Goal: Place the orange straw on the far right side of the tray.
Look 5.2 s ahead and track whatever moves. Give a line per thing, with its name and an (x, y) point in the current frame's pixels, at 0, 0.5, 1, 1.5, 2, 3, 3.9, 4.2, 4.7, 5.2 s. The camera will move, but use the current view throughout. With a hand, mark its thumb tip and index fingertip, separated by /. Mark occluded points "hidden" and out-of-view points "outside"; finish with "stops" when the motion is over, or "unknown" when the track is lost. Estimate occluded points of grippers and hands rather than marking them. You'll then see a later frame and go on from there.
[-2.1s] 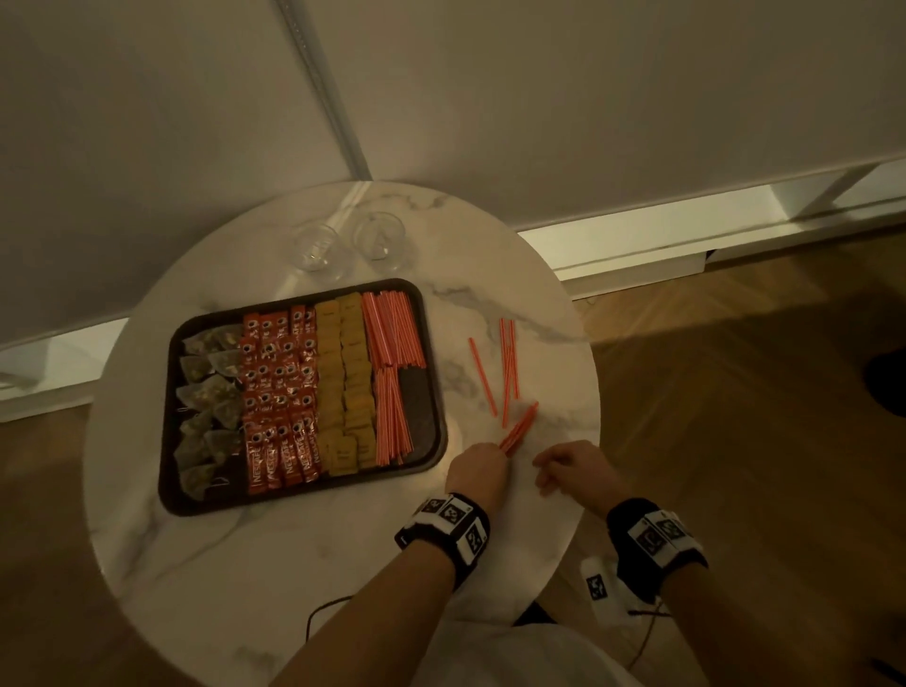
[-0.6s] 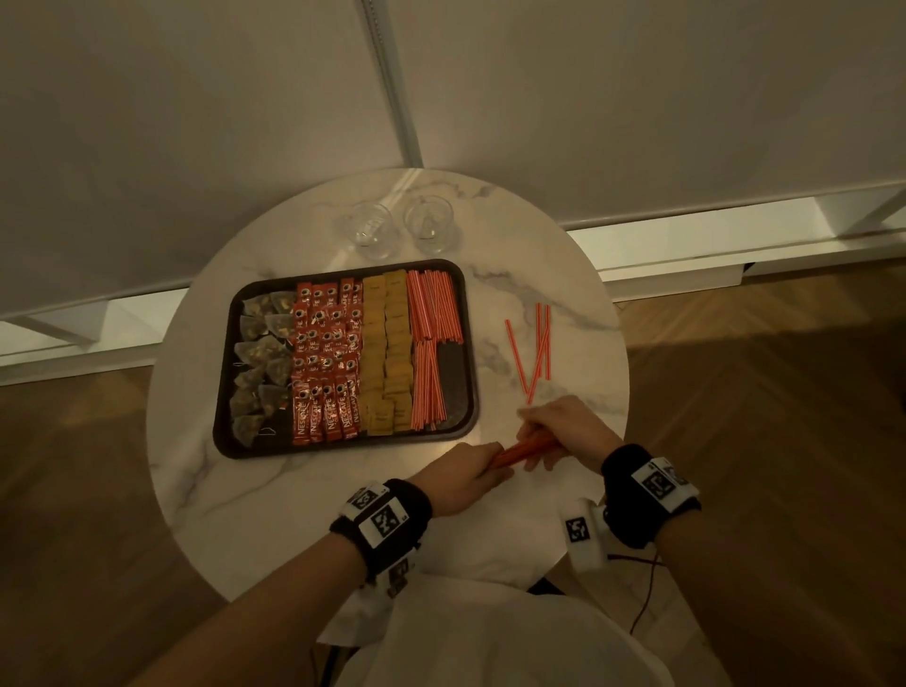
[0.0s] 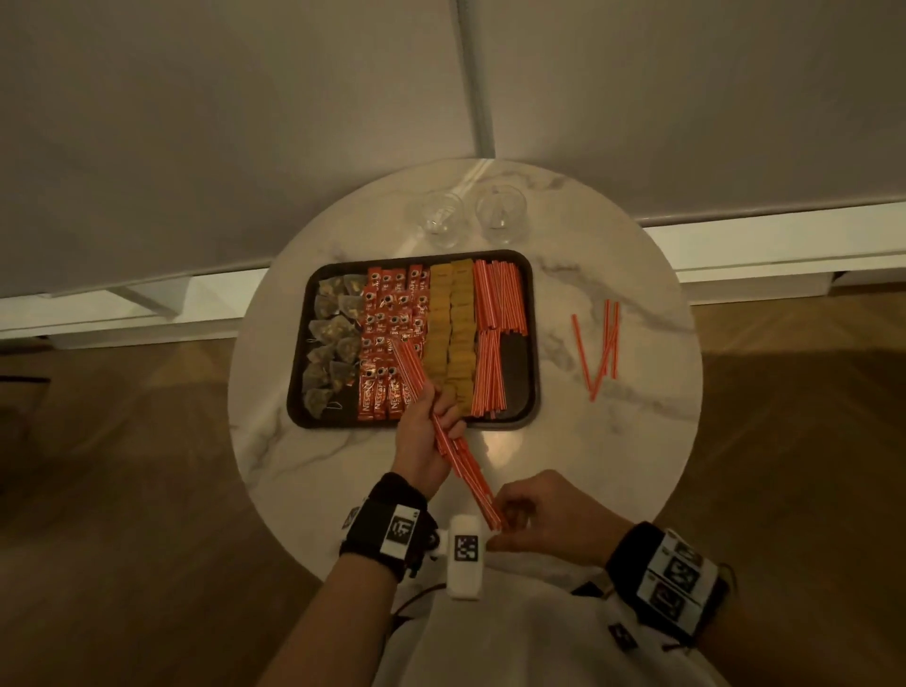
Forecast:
large bundle of orange straws: (446, 432) (442, 432) (444, 410) (463, 395) (512, 488) (352, 520) (387, 463) (362, 420) (354, 425) (376, 399)
left hand: (430, 382)/(438, 390) (426, 384)/(438, 387) (436, 368)/(441, 363) (465, 365)/(480, 370) (534, 479)/(535, 492) (361, 479)/(365, 488) (394, 429)/(403, 437) (356, 394)/(361, 390) (356, 397)/(356, 393) (376, 398)/(378, 369)
right hand: (485, 547)/(492, 527) (474, 530)/(495, 534) (495, 511)/(506, 507) (487, 501)/(509, 502) (549, 373)/(538, 396) (422, 397)/(426, 399) (380, 455)/(388, 471) (413, 452)/(414, 490) (397, 432)/(382, 466) (389, 415)/(365, 425)

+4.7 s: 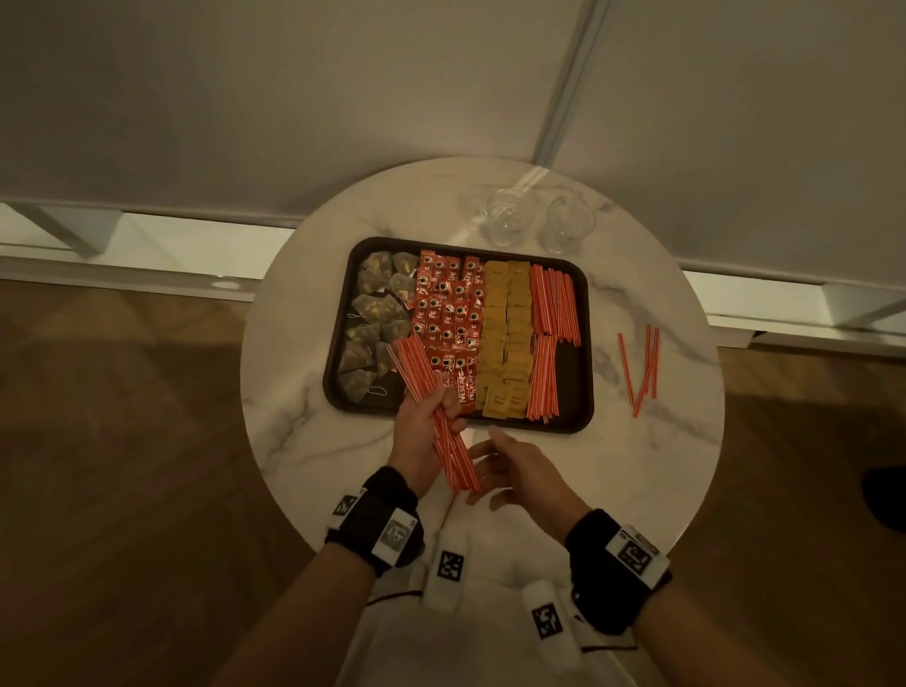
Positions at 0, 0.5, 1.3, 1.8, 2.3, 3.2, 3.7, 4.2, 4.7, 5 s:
large bundle of orange straws: (436, 415) (488, 390) (504, 455) (426, 515) (479, 467) (507, 457) (542, 483) (532, 431) (532, 450) (580, 363)
left hand: (441, 385)/(443, 381) (509, 390)/(506, 360) (524, 463)/(528, 458) (483, 515)/(490, 509) (464, 434)/(474, 460) (498, 433)/(501, 450) (546, 450)/(526, 474) (482, 414)/(493, 449) (498, 396)/(518, 414) (464, 474)/(451, 469)
right hand: (492, 427)/(467, 462) (490, 409)/(454, 416) (490, 388)/(479, 424) (476, 477)/(475, 453) (499, 467)/(519, 477) (504, 414)/(510, 456) (525, 488)/(532, 480) (536, 444)/(522, 439) (531, 463)/(540, 473) (569, 372)/(571, 391)

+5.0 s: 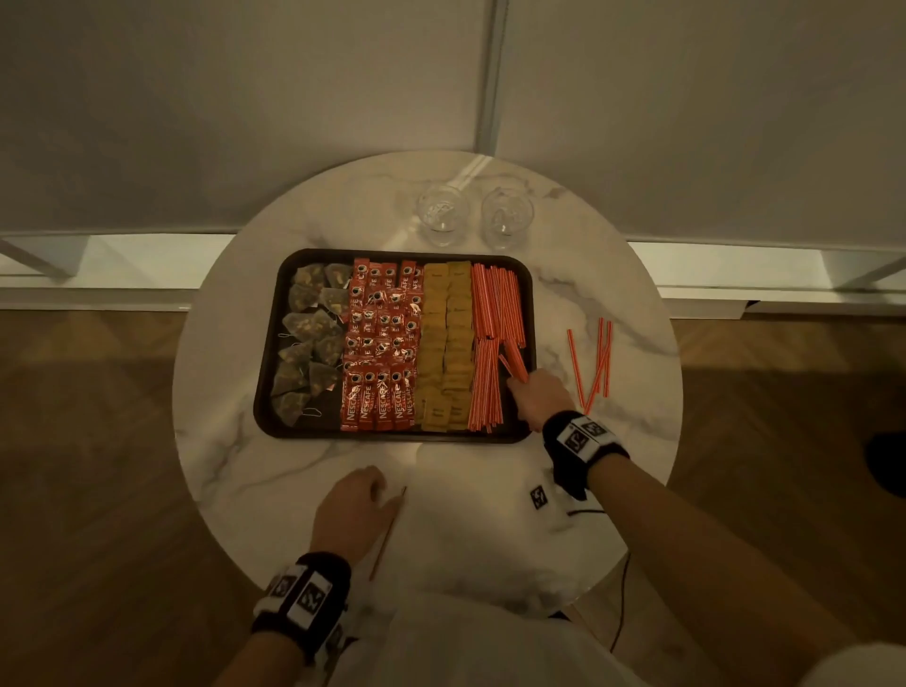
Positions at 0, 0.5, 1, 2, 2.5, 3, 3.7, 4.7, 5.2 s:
large bundle of orange straws: (518, 370) (506, 383) stops
small bunch of orange straws: (595, 364) (595, 364) (595, 364) (576, 347) (561, 449) (536, 421) (520, 397) (513, 390) (516, 386)
single orange straw: (388, 534) (400, 511) hidden hidden hidden hidden hidden hidden hidden
left hand: (400, 495)/(386, 491) (398, 506)/(395, 515) (410, 501)/(412, 497) (508, 357)/(501, 368) (554, 422)/(561, 429) (545, 407)/(542, 413) (527, 362)/(518, 367) (508, 433)/(511, 442) (519, 408)/(515, 415)
right hand: (508, 378)/(511, 399) (497, 380)/(506, 393) (542, 393)/(549, 411) (592, 361)/(579, 348) (558, 448)/(572, 455) (542, 426)/(539, 435) (577, 406)/(569, 450) (584, 395)/(570, 447) (584, 395)/(570, 429)

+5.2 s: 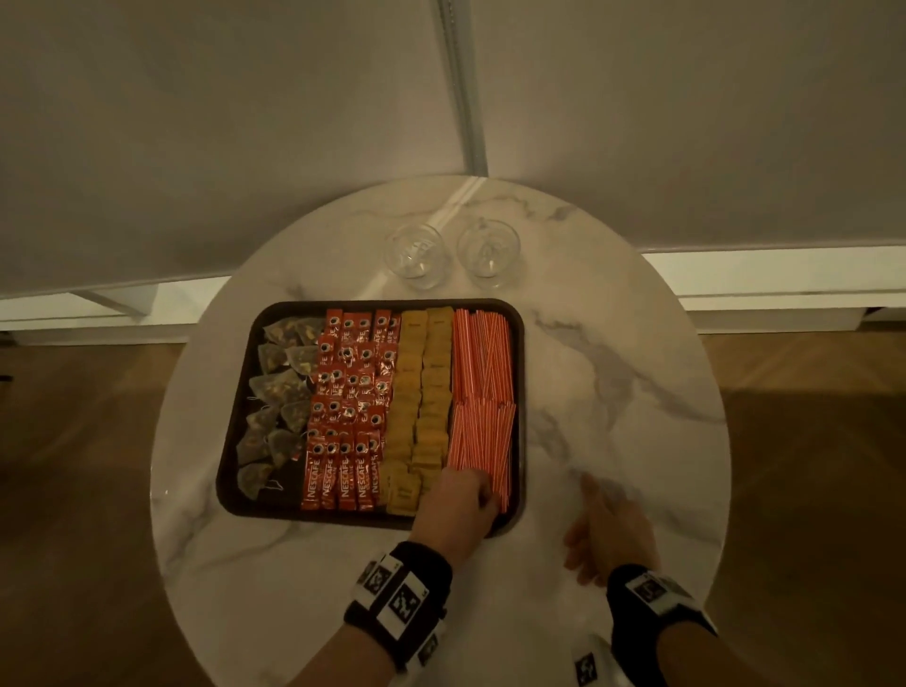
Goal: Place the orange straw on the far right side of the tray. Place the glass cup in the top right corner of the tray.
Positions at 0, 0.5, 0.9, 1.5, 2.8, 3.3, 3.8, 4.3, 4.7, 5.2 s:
clear glass cup: (418, 255) (418, 255) (419, 250) (463, 276) (573, 364) (552, 358) stops
clear glass cup: (488, 251) (488, 251) (488, 251) (488, 251) (488, 251) (488, 251) (495, 246) (465, 382) (566, 531) (562, 424)
left hand: (500, 492)/(495, 500) (419, 298)/(420, 285) (443, 285)/(406, 222) (496, 311)/(474, 234) (548, 387)/(599, 333) (562, 320)/(562, 257) (526, 255)/(484, 212) (469, 440)/(481, 341) (550, 590)/(589, 484) (518, 581)/(523, 521)
right hand: (586, 476)/(570, 517) (588, 475)/(572, 514) (589, 472)/(571, 510) (590, 472)/(570, 542) (590, 473)/(571, 542) (590, 473)/(569, 542) (591, 473)/(571, 542) (589, 470)/(567, 531) (570, 528)/(570, 510) (575, 432)/(586, 429)

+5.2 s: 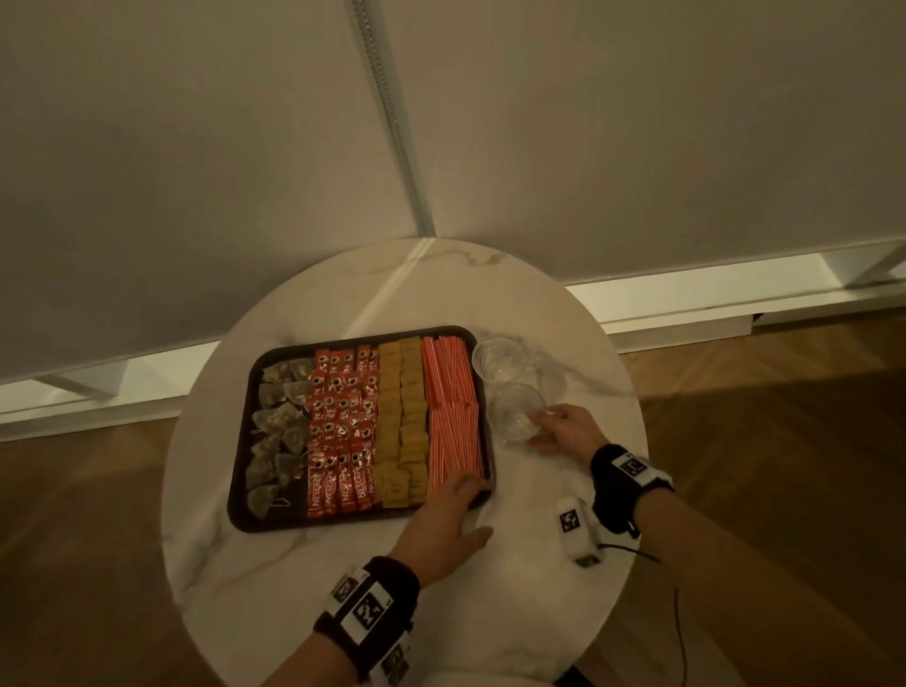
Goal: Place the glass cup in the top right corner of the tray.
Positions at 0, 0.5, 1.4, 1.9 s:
left hand: (494, 526)/(493, 483) (460, 572)/(461, 558) (315, 557)/(316, 555) (263, 537)/(245, 520)
right hand: (525, 414)/(534, 415) (519, 410)/(526, 413) (556, 441)/(549, 453) (489, 520)/(488, 507)

